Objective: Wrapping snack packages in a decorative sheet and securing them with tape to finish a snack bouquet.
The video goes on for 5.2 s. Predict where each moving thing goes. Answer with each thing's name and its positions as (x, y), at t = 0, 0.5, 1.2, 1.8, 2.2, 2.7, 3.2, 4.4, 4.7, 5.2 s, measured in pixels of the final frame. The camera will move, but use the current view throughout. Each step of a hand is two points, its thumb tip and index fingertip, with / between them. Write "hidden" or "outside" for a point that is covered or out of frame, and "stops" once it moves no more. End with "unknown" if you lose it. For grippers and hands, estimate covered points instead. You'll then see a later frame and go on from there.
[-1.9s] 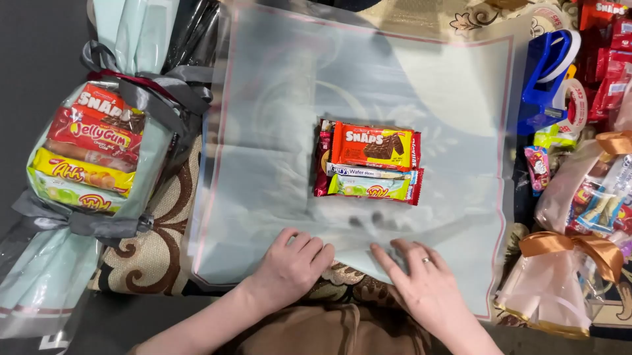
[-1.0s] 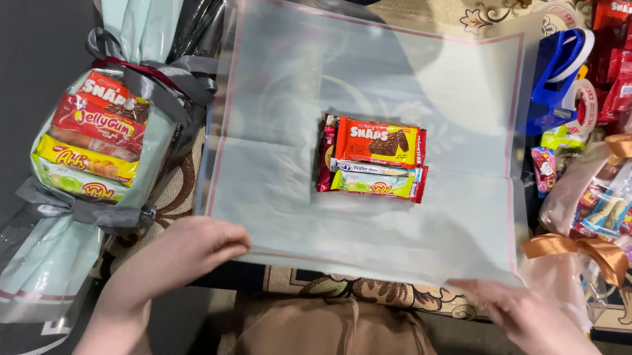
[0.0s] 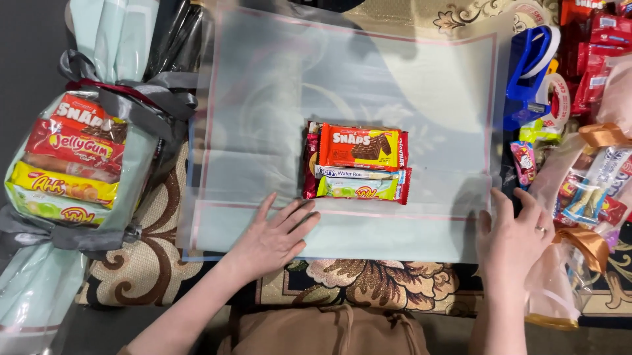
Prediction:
mint wrapping sheet with pink border: (348, 146) (347, 146) (354, 148) (351, 144) (354, 142) (354, 136) (363, 136) stops
left hand: (306, 246)/(320, 215) (308, 246)/(322, 215) (309, 264)/(309, 216) (279, 217)/(270, 210) (284, 223)/(292, 209) (326, 210)/(317, 213) (324, 210)/(312, 211) (341, 240)/(359, 233) (342, 246)/(348, 240) (345, 252)/(348, 216)
right hand: (486, 215)/(496, 193) (444, 210)/(471, 181) (399, 259)/(399, 233) (421, 219)/(426, 213) (402, 231)/(405, 229) (361, 250)/(367, 252) (383, 236)/(380, 221) (398, 219)/(396, 216) (396, 217)/(393, 216) (403, 219)/(398, 216)

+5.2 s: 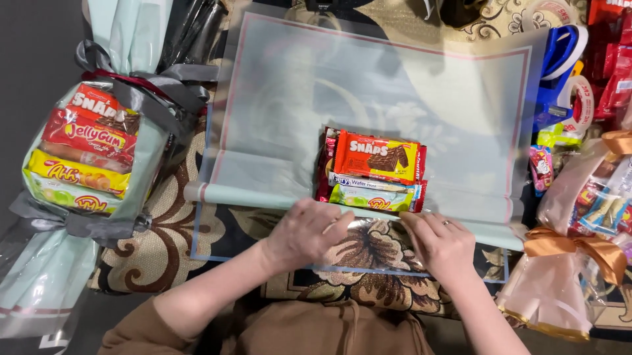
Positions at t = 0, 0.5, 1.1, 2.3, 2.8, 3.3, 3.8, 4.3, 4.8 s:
left hand: (346, 253)/(351, 216) (332, 212)/(330, 214) (323, 204)/(317, 206) (362, 178)/(361, 173) (369, 170)/(368, 168) (366, 196)/(354, 199) (361, 203)/(346, 199) (346, 201)/(339, 205) (356, 197)/(344, 200)
right hand: (406, 221)/(401, 218) (419, 232)/(420, 227) (430, 225)/(431, 220) (387, 210)/(392, 209) (389, 205)/(393, 205) (406, 219)/(412, 216) (408, 215)/(410, 214) (411, 214)/(411, 213) (417, 220)/(427, 211)

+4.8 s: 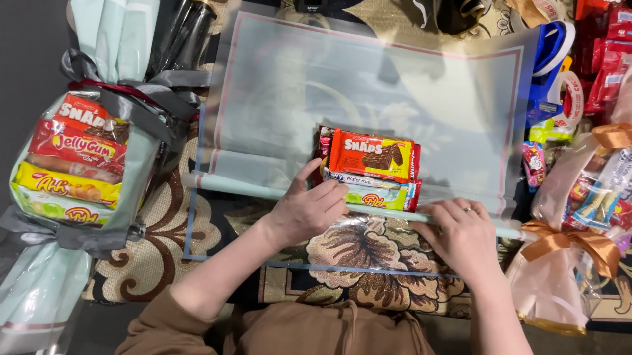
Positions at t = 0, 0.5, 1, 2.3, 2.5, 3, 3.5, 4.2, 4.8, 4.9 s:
left hand: (351, 201)/(339, 204) (350, 199)/(341, 202) (348, 199)/(342, 204) (356, 193)/(357, 198) (355, 193)/(357, 198) (354, 195)/(359, 197) (355, 193)/(357, 197) (369, 204)/(378, 201) (381, 200)/(384, 197) (382, 198)/(385, 198)
right hand: (413, 222)/(422, 212) (389, 216)/(397, 193) (380, 211)/(385, 196) (564, 100)/(554, 100) (546, 96)/(544, 98) (557, 108)/(562, 121) (533, 128)/(533, 126) (421, 220)/(443, 174) (432, 212)/(458, 189) (429, 223)/(434, 212)

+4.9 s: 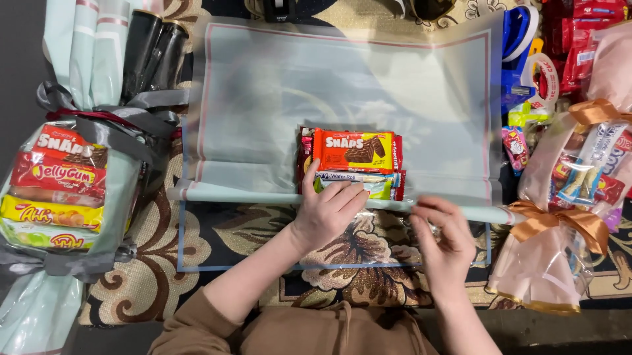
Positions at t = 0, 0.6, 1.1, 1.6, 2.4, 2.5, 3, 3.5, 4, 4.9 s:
left hand: (363, 195)/(366, 195) (364, 195)/(371, 196) (365, 195)/(375, 197) (366, 197)/(376, 198) (358, 198)/(368, 195) (356, 198)/(368, 195) (323, 197)/(327, 192) (314, 200)/(316, 193) (308, 196)/(315, 198) (311, 198)/(323, 192)
right hand: (411, 216)/(415, 204) (383, 206)/(392, 200) (381, 206)/(389, 203) (378, 206)/(387, 200) (526, 75)/(535, 79) (525, 93)/(531, 101) (519, 99)/(521, 102) (467, 132)/(468, 120) (341, 218)/(341, 214) (338, 220)/(335, 209)

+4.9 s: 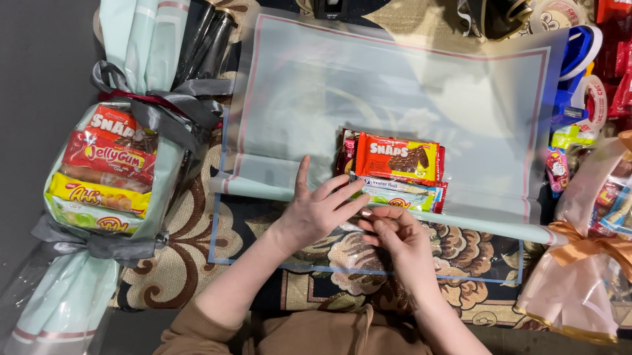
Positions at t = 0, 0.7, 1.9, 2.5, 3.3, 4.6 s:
mint wrapping sheet with pink border: (390, 136) (390, 135) (377, 141) (393, 171) (542, 136) (412, 224)
bundle of snack packages: (392, 172) (392, 172) (391, 173) (404, 190) (461, 84) (388, 191)
clear cellophane sheet with blue border: (378, 170) (378, 170) (374, 178) (377, 202) (451, 139) (396, 179)
left hand: (354, 200)/(366, 196) (351, 201)/(362, 194) (373, 233)/(370, 207) (375, 232)/(372, 222) (402, 63)/(408, 52) outside/(423, 288)
right hand: (377, 225)/(373, 214) (381, 224)/(367, 214) (422, 96)/(440, 97) (484, 150)/(491, 155) outside (404, 329)/(362, 311)

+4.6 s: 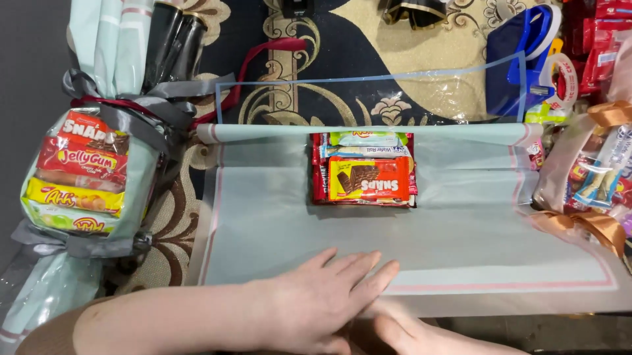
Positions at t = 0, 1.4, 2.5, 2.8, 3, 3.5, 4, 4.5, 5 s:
mint wrapping sheet with pink border: (380, 207) (366, 215) (356, 209) (354, 205) (354, 203) (351, 202) (349, 199) (348, 201) (347, 189)
left hand: (350, 354)/(392, 268) (186, 266)/(192, 262) (179, 213)/(181, 211) (216, 189)/(200, 200) (233, 192)/(226, 195) (298, 231)/(291, 192) (288, 228)/(277, 186) (287, 242)/(267, 190) (246, 220)/(241, 219)
right hand: (372, 308)/(338, 296) (479, 323)/(456, 288) (517, 299)/(515, 297) (494, 274)/(500, 277) (491, 273)/(501, 276) (362, 283)/(366, 248) (417, 270)/(432, 230) (390, 289)/(395, 266) (417, 274)/(415, 269)

